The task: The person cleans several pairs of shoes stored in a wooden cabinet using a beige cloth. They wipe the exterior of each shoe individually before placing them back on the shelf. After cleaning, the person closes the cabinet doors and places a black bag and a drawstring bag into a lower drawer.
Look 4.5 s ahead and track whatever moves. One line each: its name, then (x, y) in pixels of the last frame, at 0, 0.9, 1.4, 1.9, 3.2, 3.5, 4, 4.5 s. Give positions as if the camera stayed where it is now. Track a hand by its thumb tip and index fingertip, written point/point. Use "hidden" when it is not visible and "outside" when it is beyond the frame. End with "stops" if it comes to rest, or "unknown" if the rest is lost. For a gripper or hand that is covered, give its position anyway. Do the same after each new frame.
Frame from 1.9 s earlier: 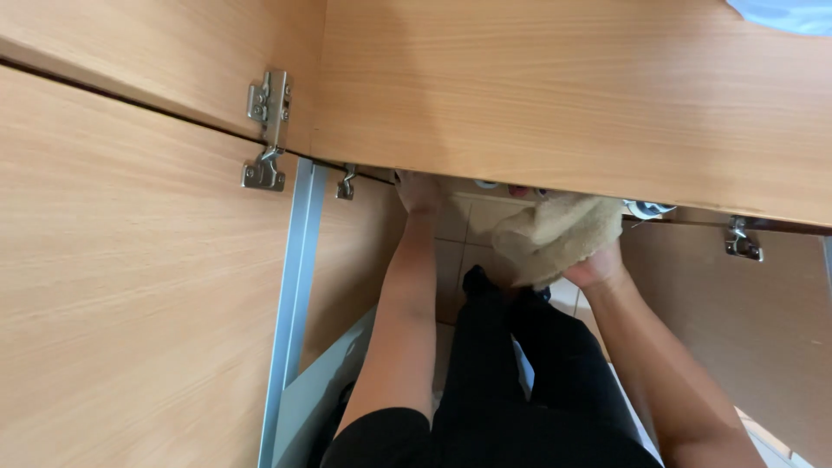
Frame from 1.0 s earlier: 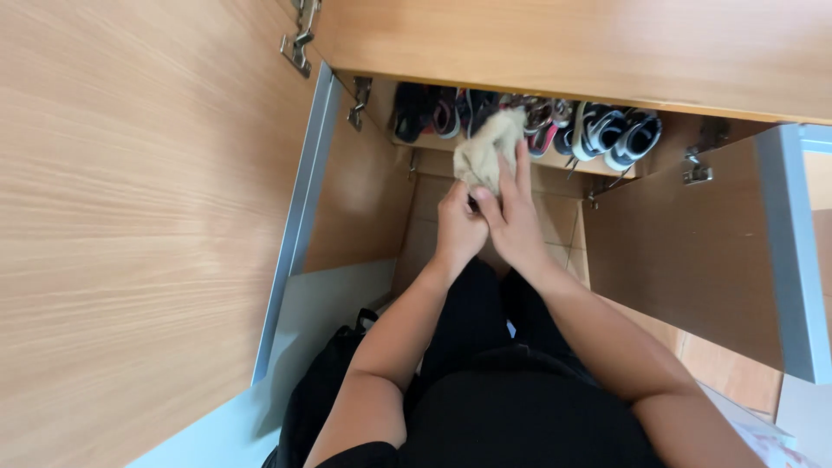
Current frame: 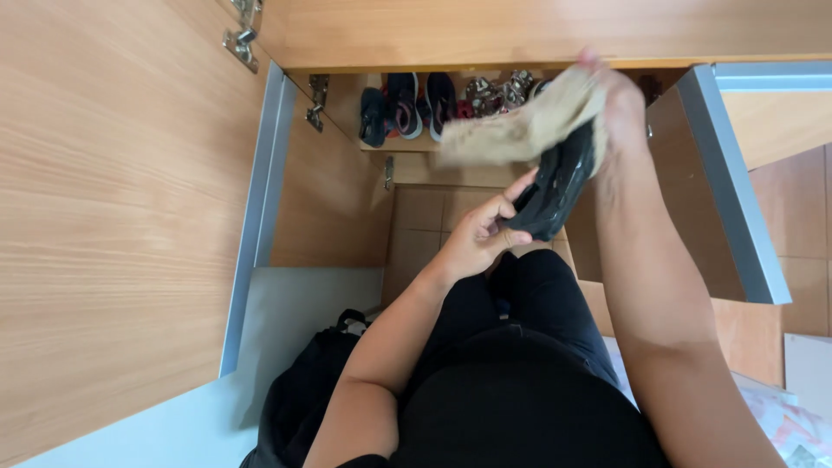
beige cloth: (539, 120) (464, 166) (426, 179) (409, 188) (432, 131) (393, 132) (461, 147) (526, 127)
black leather shoe: (556, 185) (443, 129) (384, 132) (364, 121) (378, 115) stops
black leather shoe: (373, 116) (373, 116) (373, 116) hidden (358, 105) (406, 156) (483, 94) (519, 167)
left hand: (528, 237)/(510, 230) (458, 171)/(450, 154) (398, 162)/(391, 155) (385, 157)/(376, 149) (380, 132)/(366, 130) (423, 156)/(422, 148) (468, 175)/(467, 155) (507, 192)/(507, 180)
right hand: (585, 55)/(565, 70) (476, 176)/(476, 158) (420, 158)/(422, 143) (397, 165)/(392, 122) (453, 111)/(438, 109) (414, 114)/(413, 95) (482, 130)/(471, 98) (528, 119)/(531, 110)

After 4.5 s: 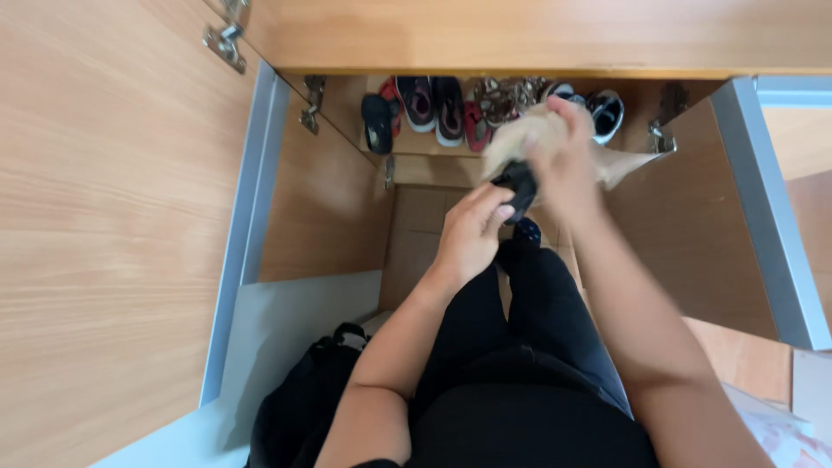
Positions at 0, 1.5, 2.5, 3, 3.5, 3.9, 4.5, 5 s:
beige cloth: (526, 140) (549, 139) (549, 163) (506, 157) (503, 148) (492, 171) (502, 121) (580, 147)
black leather shoe: (517, 186) (516, 147) (485, 159) (481, 152) (480, 174) (490, 171) (508, 165) (531, 158)
left hand: (505, 207)/(506, 195) (501, 153)/(505, 154) (494, 177)/(508, 172) (492, 177)/(499, 160) (492, 177)/(491, 152) (503, 186)/(509, 161) (514, 164)/(513, 135) (503, 180)/(521, 167)
right hand: (529, 133)/(532, 122) (579, 169)/(559, 144) (519, 181)/(498, 161) (512, 185)/(488, 179) (507, 177)/(504, 146) (505, 178)/(493, 157) (528, 184)/(526, 151) (619, 63)/(604, 83)

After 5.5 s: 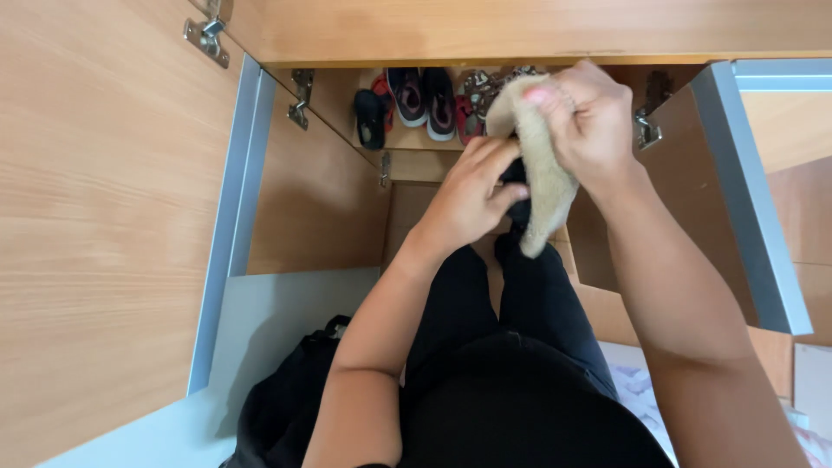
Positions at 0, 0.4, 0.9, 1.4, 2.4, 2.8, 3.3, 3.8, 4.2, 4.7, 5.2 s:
beige cloth: (542, 162) (510, 106) (501, 119) (520, 92) (496, 107) (500, 112) (540, 141) (507, 135) (566, 132) (551, 103) (573, 89)
black leather shoe: (517, 189) (489, 146) (461, 126) (500, 118) (488, 133) (496, 116) (506, 130) (468, 110) (482, 117) (495, 121) (516, 97)
left hand: (521, 189)/(526, 138) (496, 157)/(504, 128) (480, 153)/(478, 117) (517, 150)/(501, 138) (499, 159)/(508, 140) (505, 155)/(515, 136) (494, 156)/(496, 139) (484, 138)/(480, 146) (482, 126)/(485, 132) (484, 132)/(515, 142) (485, 114)/(535, 112)
right hand: (518, 104)/(531, 96) (533, 152)/(525, 136) (534, 156)/(518, 136) (527, 93)/(519, 76) (487, 99)/(491, 84) (503, 105)/(502, 94) (531, 85)/(528, 84) (514, 160)/(499, 126) (530, 155)/(515, 132) (526, 143)/(531, 119) (536, 144)/(521, 120)

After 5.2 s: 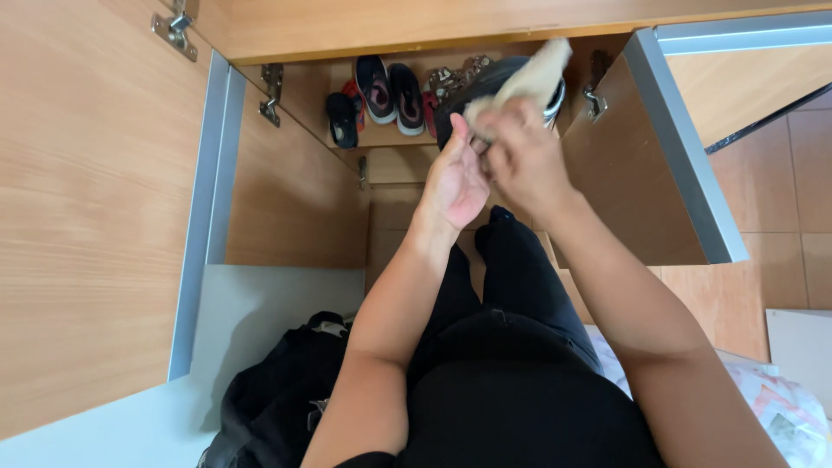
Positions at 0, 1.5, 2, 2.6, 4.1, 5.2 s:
beige cloth: (526, 88) (575, 149) (572, 97) (536, 86) (514, 104) (546, 104)
black leather shoe: (478, 101) (533, 103) (527, 98) (514, 89) (514, 118) (521, 147)
left hand: (451, 120)/(499, 115) (511, 175)/(511, 159) (509, 176)/(499, 161) (501, 172)/(507, 148) (526, 186)/(518, 149) (523, 201)/(517, 169)
right hand: (500, 143)/(483, 121) (570, 66)/(586, 70) (578, 89)/(569, 63) (542, 116)/(515, 118) (535, 141)/(515, 134) (539, 147)/(528, 144)

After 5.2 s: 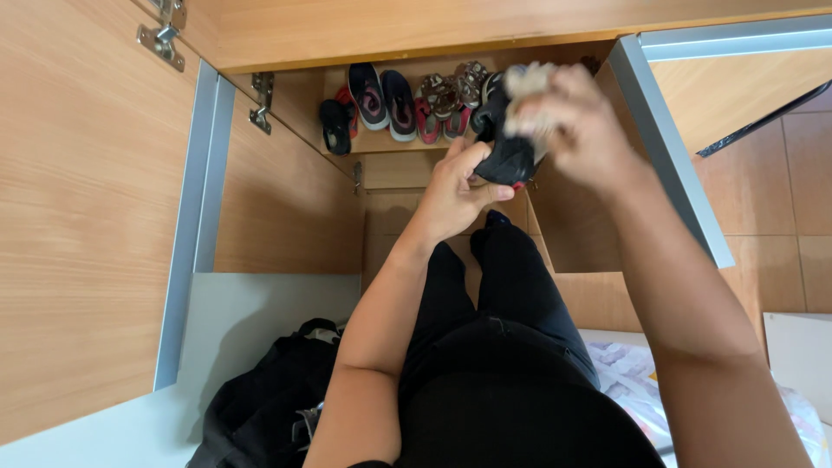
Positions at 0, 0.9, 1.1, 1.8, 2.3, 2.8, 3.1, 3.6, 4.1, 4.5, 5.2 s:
beige cloth: (530, 97) (532, 140) (477, 196) (402, 188) (367, 172) (383, 147) (380, 169) (448, 122) (487, 112) (476, 139) (515, 106)
black leather shoe: (334, 126) (334, 126) (334, 126) (334, 126) (325, 159) (325, 152) (376, 132) (432, 107) (455, 109) (450, 101) (479, 121)
black leather shoe: (507, 140) (491, 134) (484, 127) (376, 136) (336, 126) (322, 111) stops
left hand: (511, 195)/(505, 163) (504, 181)/(502, 157) (474, 194)/(472, 157) (359, 172)/(353, 154) (356, 186)/(348, 185) (359, 182)/(349, 181) (394, 186)/(392, 173) (448, 174)/(438, 153) (471, 172)/(465, 146) (462, 168)/(462, 151) (477, 183)/(470, 175)
right hand: (525, 140)/(514, 138) (507, 139)/(518, 136) (476, 178)/(486, 167) (384, 190)/(396, 169) (363, 160)/(358, 147) (398, 108)/(384, 112) (367, 185)/(366, 174) (439, 119)/(450, 95) (480, 117)/(487, 109) (468, 149)/(471, 131) (506, 63)/(518, 46)

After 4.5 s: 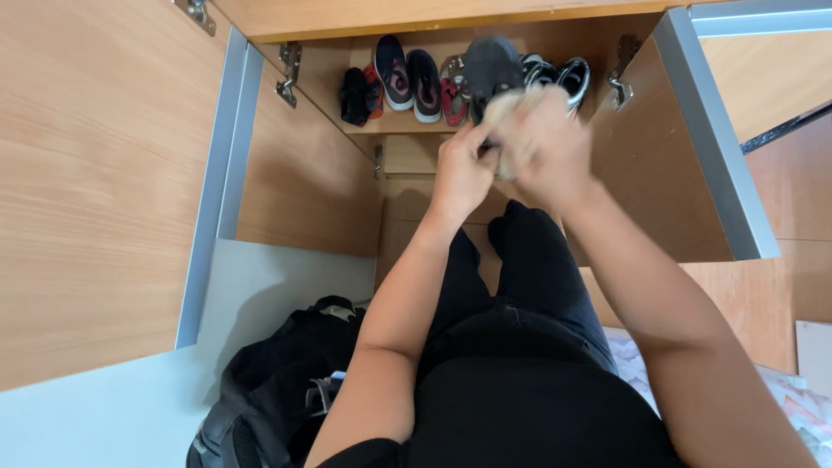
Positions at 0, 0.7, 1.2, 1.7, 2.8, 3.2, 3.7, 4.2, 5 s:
beige cloth: (517, 120) (559, 87) (535, 101) (585, 65) (548, 88) (538, 122) (509, 125) (512, 113) (536, 67)
black leather shoe: (491, 81) (524, 98) (531, 60) (537, 70) (514, 121) (494, 80) (480, 89) (483, 88) (507, 122)
left hand: (498, 151)/(499, 133) (515, 165)/(509, 156) (490, 148)/(501, 138) (505, 148)/(505, 117) (479, 117)/(488, 91) (456, 121)/(474, 106) (444, 113)/(463, 92) (450, 119)/(472, 101) (486, 148)/(510, 139)
right hand: (508, 130)/(513, 111) (552, 42)/(567, 23) (539, 79)/(541, 51) (580, 32)/(592, 8) (532, 100)/(521, 91) (465, 180)/(461, 174) (483, 161)/(478, 151) (471, 173)/(471, 164) (551, 61)/(556, 47)

